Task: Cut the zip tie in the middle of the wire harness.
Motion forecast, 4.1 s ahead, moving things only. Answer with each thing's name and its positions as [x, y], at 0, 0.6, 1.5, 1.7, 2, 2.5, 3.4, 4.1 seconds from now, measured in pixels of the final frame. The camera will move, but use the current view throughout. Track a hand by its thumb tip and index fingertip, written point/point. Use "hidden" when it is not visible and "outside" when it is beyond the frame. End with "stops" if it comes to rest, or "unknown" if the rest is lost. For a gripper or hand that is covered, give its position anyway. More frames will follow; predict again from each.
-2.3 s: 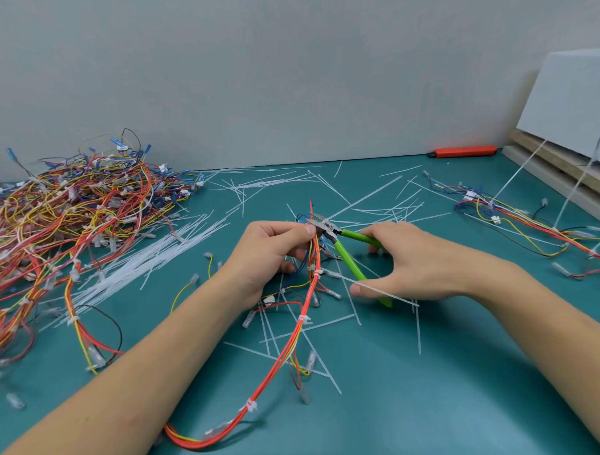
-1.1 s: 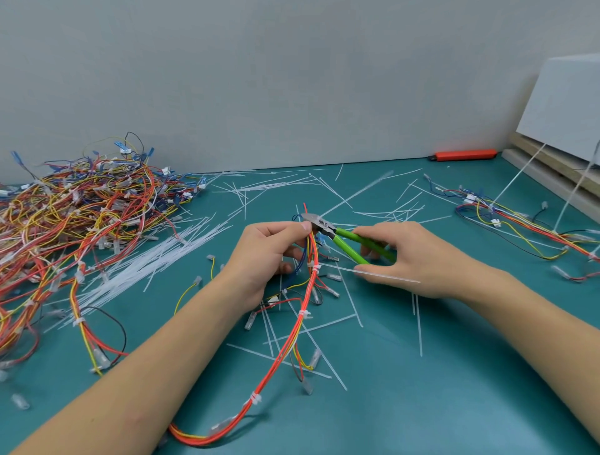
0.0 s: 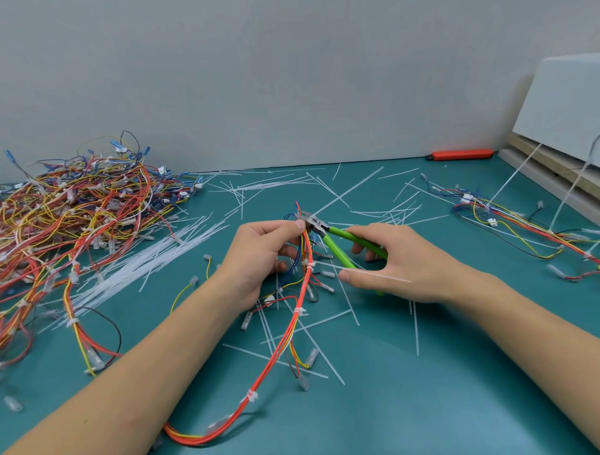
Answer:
right hand: [344, 274]/[343, 248] [339, 272]/[354, 262] [345, 263]/[353, 253] [343, 272]/[340, 238] [340, 270]/[348, 258] [340, 272]/[344, 252] [345, 266]/[342, 239] [347, 265]/[343, 233]

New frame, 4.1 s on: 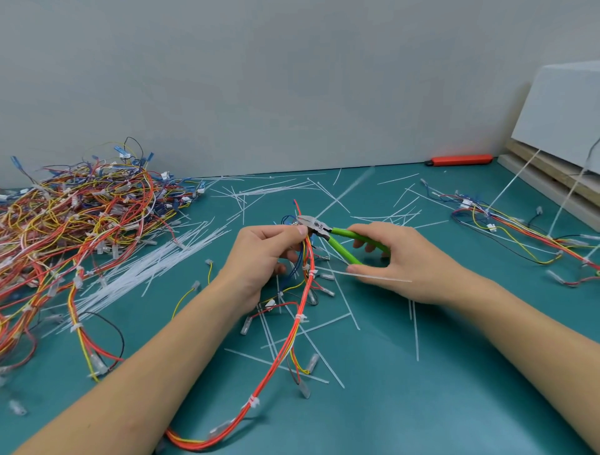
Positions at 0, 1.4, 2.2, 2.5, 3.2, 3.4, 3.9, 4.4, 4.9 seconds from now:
right hand: [348, 270]/[343, 238] [342, 279]/[338, 241] [343, 271]/[348, 261] [342, 274]/[341, 238] [346, 273]/[340, 242] [340, 269]/[348, 260] [346, 268]/[347, 250] [346, 272]/[341, 243] [344, 270]/[346, 253]

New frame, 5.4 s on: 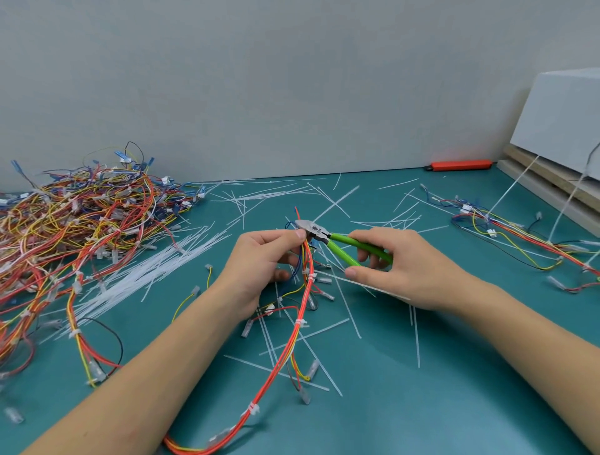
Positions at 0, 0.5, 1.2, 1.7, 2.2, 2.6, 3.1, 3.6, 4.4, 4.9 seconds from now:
green-handled cutting pliers: [341, 246] [340, 251] [342, 246] [339, 250] [340, 250] [337, 248] [337, 248] [341, 241] [344, 233] [344, 232]
right hand: [346, 271]/[348, 255] [343, 271]/[349, 266] [347, 270]/[352, 257] [345, 275]/[350, 264] [341, 278]/[344, 259] [339, 282]/[338, 244] [341, 279]/[341, 250] [345, 264]/[343, 239] [351, 258]/[347, 224] [351, 257]/[346, 222]

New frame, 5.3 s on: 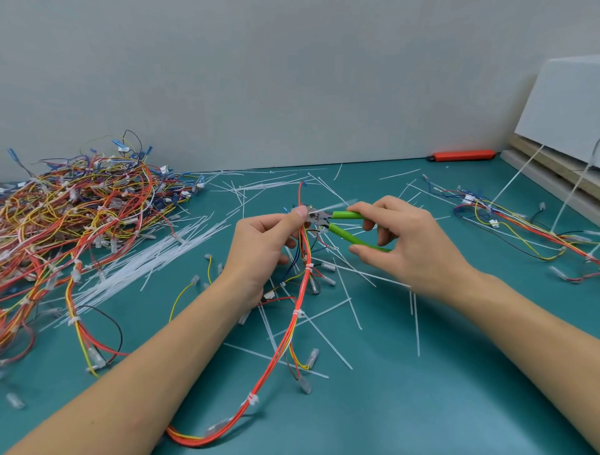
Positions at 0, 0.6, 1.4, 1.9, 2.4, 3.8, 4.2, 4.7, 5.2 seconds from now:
green-handled cutting pliers: [344, 224] [342, 226] [342, 227] [340, 235] [341, 234] [340, 238] [339, 236] stops
left hand: [304, 206]/[310, 223] [288, 214]/[304, 229] [301, 222]/[308, 226] stops
right hand: [353, 248]/[346, 212] [351, 250]/[344, 217] [348, 252]/[344, 221] [344, 258]/[347, 241] [342, 261]/[344, 236] [342, 257]/[351, 256] [340, 266]/[340, 235] [339, 265]/[342, 235] [347, 253]/[351, 244]

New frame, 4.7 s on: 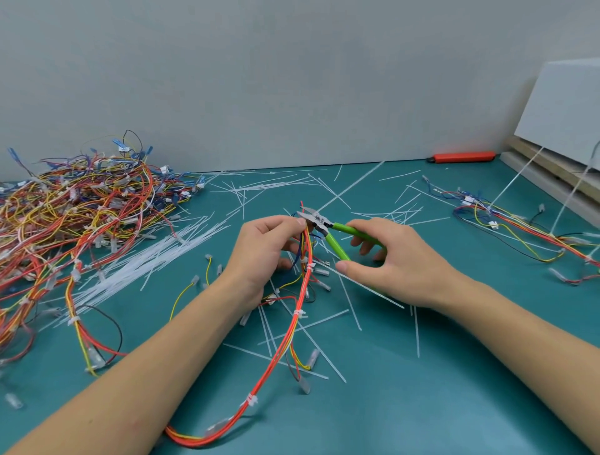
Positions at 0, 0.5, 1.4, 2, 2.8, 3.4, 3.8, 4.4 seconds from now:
right hand: [339, 266]/[342, 236] [348, 254]/[352, 245] [342, 264]/[341, 233] [340, 266]/[339, 238] [341, 257]/[356, 262] [341, 258]/[351, 260] [341, 268]/[339, 241] [338, 267]/[340, 243]

